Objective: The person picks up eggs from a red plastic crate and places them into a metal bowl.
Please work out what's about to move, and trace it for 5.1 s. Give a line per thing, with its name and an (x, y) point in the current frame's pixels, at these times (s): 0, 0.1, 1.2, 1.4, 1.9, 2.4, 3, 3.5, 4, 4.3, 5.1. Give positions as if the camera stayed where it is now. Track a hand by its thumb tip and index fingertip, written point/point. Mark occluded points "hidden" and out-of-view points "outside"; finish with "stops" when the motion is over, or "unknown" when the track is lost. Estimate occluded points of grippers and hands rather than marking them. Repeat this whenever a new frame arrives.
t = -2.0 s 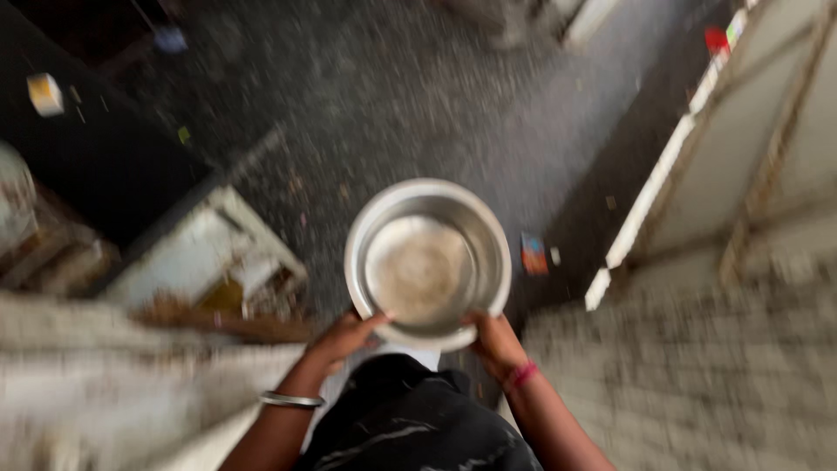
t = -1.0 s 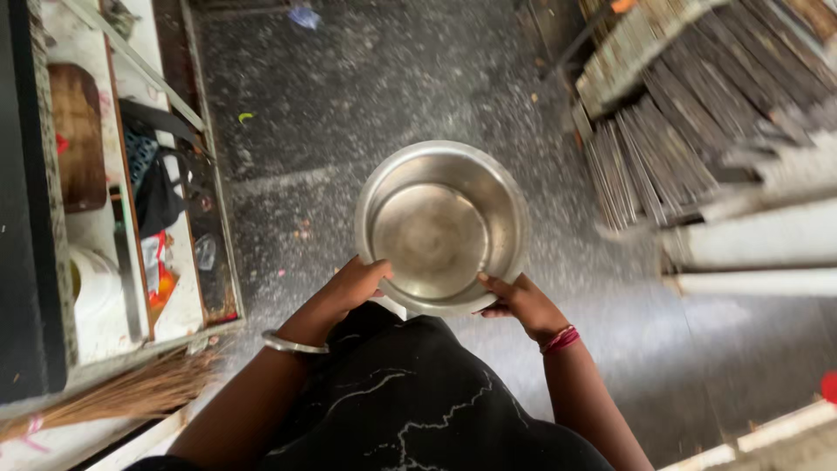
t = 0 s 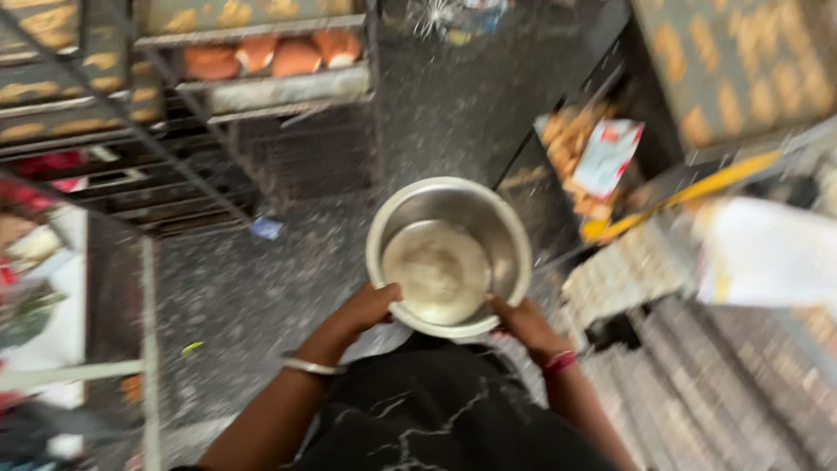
steel bowl: (449, 258) (425, 272) (468, 240) (435, 208) (474, 73) outside outside outside outside outside outside
left hand: (401, 289)/(407, 297) (379, 311)/(385, 308) (332, 369)/(318, 349) (314, 333)/(303, 314) (342, 202)/(344, 186) (338, 77)/(339, 66) outside outside outside outside outside
right hand: (492, 295)/(491, 299) (471, 307)/(471, 322) (496, 275)/(488, 279) (470, 253)/(461, 248) (506, 131)/(490, 113) (507, 25)/(512, 10) outside outside outside outside outside

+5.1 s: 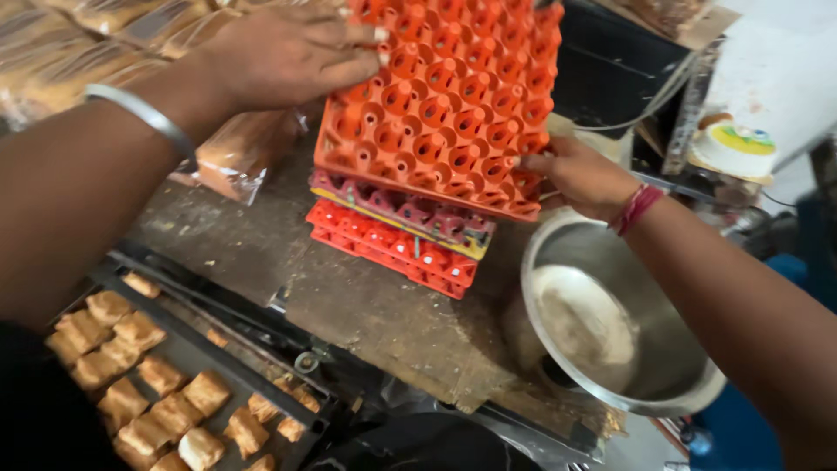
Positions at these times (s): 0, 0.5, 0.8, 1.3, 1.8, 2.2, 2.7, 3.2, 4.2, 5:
stack of empty orange egg trays: (442, 102) (424, 144) (426, 142) (424, 134) (429, 131) (445, 33) (434, 73) stops
stack of maroon and yellow egg trays: (403, 213) (403, 213) (403, 213) (403, 213) (408, 209) (434, 93) (419, 122) stops
red tray with three eggs: (392, 243) (392, 243) (392, 243) (392, 243) (392, 243) (392, 243) (392, 243) (392, 243) (419, 210) (417, 207)
left hand: (337, 78)/(370, 63) (334, 107)/(360, 98) (338, 108)/(327, 136) (356, 99)/(370, 114) (348, 114)/(368, 131) (335, 14)/(347, 23) outside (387, 171)/(369, 126) (357, 208)/(348, 189) (349, 195)/(348, 184)
right hand: (521, 157)/(516, 147) (496, 179)/(504, 182) (509, 173)/(529, 157) (496, 165)/(491, 161) (499, 157)/(496, 126) (557, 54)/(526, 41) (536, 42)/(535, 59) (647, 81)/(586, 108) (576, 230)/(530, 207) (566, 219)/(538, 184)

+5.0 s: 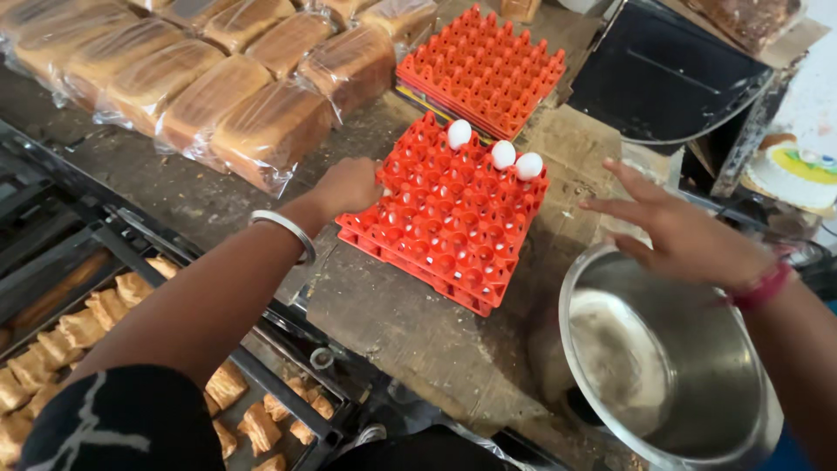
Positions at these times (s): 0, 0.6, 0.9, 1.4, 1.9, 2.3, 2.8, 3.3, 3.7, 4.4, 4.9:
steel bowl: (663, 356) (663, 356) (663, 356) (663, 356) (663, 356) (663, 356) (663, 356) (657, 312) (647, 225) (630, 204) (613, 191)
red tray with three eggs: (447, 205) (426, 211) (421, 214) (393, 165) (263, 82) (271, 81) (255, 101) stops
red crate full of eggs: (416, 272) (416, 272) (416, 272) (416, 272) (416, 272) (416, 272) (423, 233) (413, 221) (429, 217) (417, 258) (414, 266)
left hand: (378, 187)/(378, 175) (360, 220)/(336, 214) (359, 232)/(338, 205) (302, 173)/(291, 104) (170, 67)/(174, 57) (179, 45)/(139, 5) (361, 276)/(368, 212) (417, 166)/(401, 135) (450, 177)/(426, 149) (444, 214)/(411, 200) (446, 235)/(444, 184)
right hand: (615, 243)/(588, 201) (560, 223)/(559, 163) (485, 200)/(482, 208) (491, 139)/(485, 116) (334, 59)/(339, 76) (372, 89)/(377, 68) (636, 411)/(601, 324) (635, 356)/(644, 352) (619, 256)/(631, 250) (632, 235)/(635, 222) (555, 374)/(576, 333)

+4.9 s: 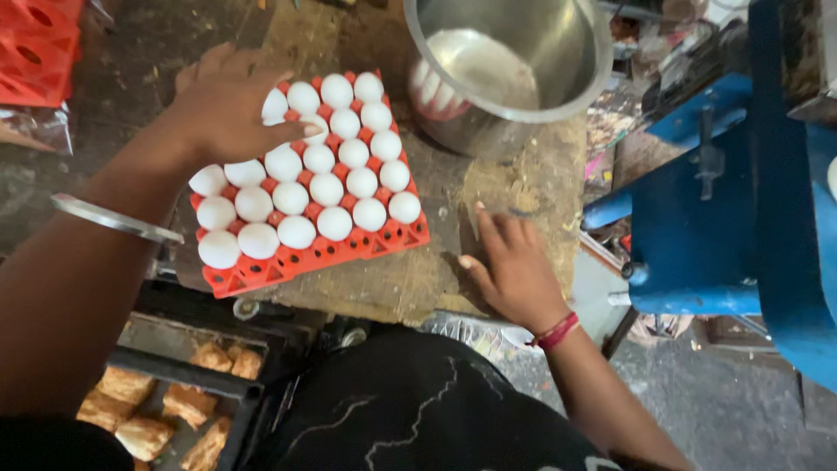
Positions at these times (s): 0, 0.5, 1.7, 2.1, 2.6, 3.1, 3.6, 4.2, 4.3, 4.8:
red crate full of eggs: (306, 181) (300, 180) (283, 147) (283, 147) (283, 147) (280, 143) (319, 162) (297, 170) stops
white egg: (218, 249) (218, 249) (218, 249) (218, 249) (218, 249) (218, 249) (218, 249) (275, 245) (277, 246) (252, 266)
white egg: (297, 232) (297, 232) (297, 232) (297, 232) (297, 232) (297, 232) (297, 232) (322, 218) (325, 217) (423, 185)
left hand: (308, 137)/(285, 68) (369, 184)/(364, 119) outside/(72, 404) (354, 378)/(330, 336) (274, 281)/(208, 261) (237, 238)/(176, 239) (334, 301)/(260, 287) (269, 274)/(264, 236) (268, 275)/(260, 235) (273, 258)/(249, 234)
right hand: (467, 258)/(481, 209) (415, 347)/(405, 297) (346, 297)/(327, 266) (341, 294)/(321, 266) (379, 274)/(371, 250) (406, 218)/(408, 156) (427, 200)/(435, 145) (342, 244)/(300, 215) (344, 237)/(303, 213) (390, 178)/(383, 140)

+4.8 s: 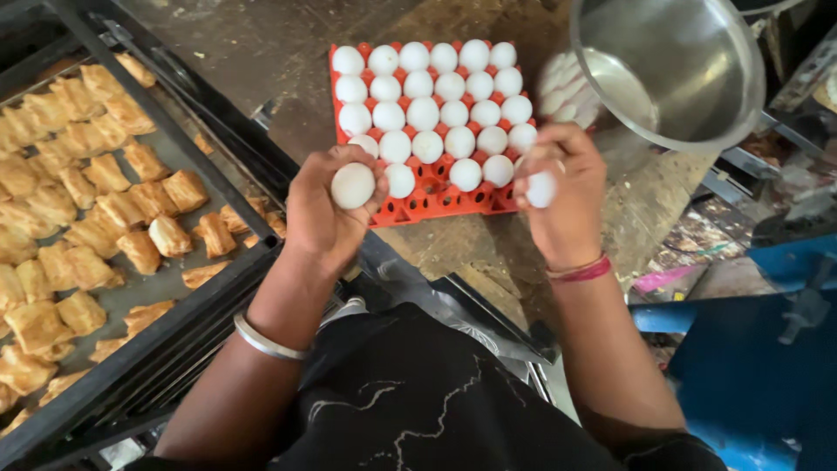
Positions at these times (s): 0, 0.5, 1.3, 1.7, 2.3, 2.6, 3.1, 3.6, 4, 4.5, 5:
white egg: (352, 186) (367, 204) (394, 234) (389, 235) (395, 237) (440, 213) (461, 224) (471, 205) (496, 182) (630, 89) hidden
white egg: (399, 181) (398, 179) (448, 190) (443, 185) (452, 189) (508, 170) (635, 46) (589, 74) hidden hidden hidden
white egg: (540, 187) hidden hidden hidden (638, 21) (638, 21) (638, 21) (638, 21) (638, 21) hidden hidden
white egg: (466, 174) (459, 172) (607, 131) (619, 128) (619, 128) (619, 128) (619, 128) (619, 128) (619, 128) hidden hidden
left hand: (383, 180)/(374, 153) (391, 193)/(398, 160) (456, 215)/(445, 164) (453, 208)/(437, 160) (461, 214)/(446, 164) (508, 204)/(510, 147) (499, 194)/(501, 184) (495, 205)/(487, 145) (517, 184)/(528, 107) (401, 198)/(380, 153) (425, 206)/(425, 169)
right hand: (515, 167)/(529, 131) (469, 184)/(462, 152) (607, 152)/(598, 140) (603, 115)/(613, 124) (588, 87)/(589, 54) (571, 144)/(562, 82) (614, 62)/(617, 44) (579, 101)/(577, 77) (513, 182)/(513, 106) (622, 90)/(627, 64) (606, 114)/(603, 83)

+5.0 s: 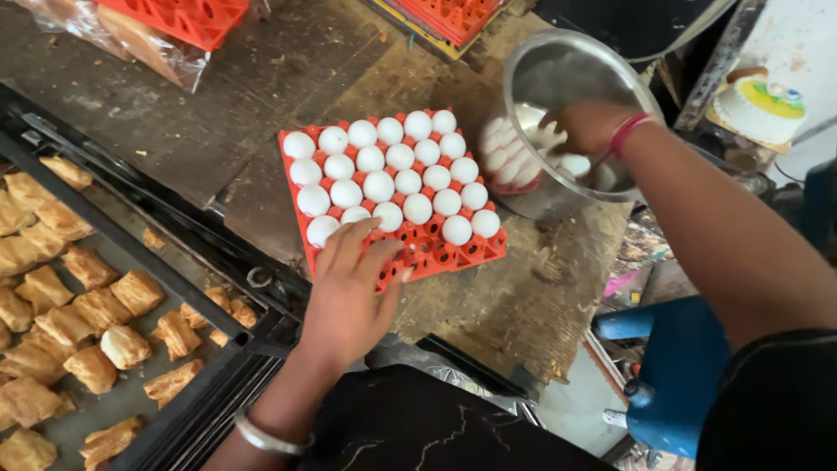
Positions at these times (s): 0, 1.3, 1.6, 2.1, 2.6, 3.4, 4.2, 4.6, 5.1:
white egg: (456, 229) (286, 217) (309, 226) (346, 241) (384, 256) (410, 277) (440, 234) (455, 214) (463, 198)
white egg: (485, 222) (484, 234) (470, 227) (446, 215) hidden hidden hidden hidden hidden
white egg: (323, 232) (323, 232) (315, 228) (313, 231) (427, 241) (453, 267) (559, 97) (552, 113) hidden
white egg: (387, 216) (387, 216) (375, 215) (411, 200) (474, 172) (523, 150) hidden hidden hidden
left hand: (400, 277)/(394, 242) (260, 213)/(282, 190) (316, 242)/(310, 210) (326, 249)/(319, 215) (429, 262)/(409, 214) (459, 291)/(449, 242) (561, 125)/(573, 69) (472, 181)/(469, 195) (479, 222)/(471, 176)
right hand: (548, 156)/(539, 128) (496, 201)/(481, 203) (386, 229)/(378, 194) (408, 218)/(413, 170) (524, 124)/(535, 125) (538, 138)/(532, 137) (578, 93)/(543, 69) (545, 124)/(541, 100) (525, 139)/(522, 123)

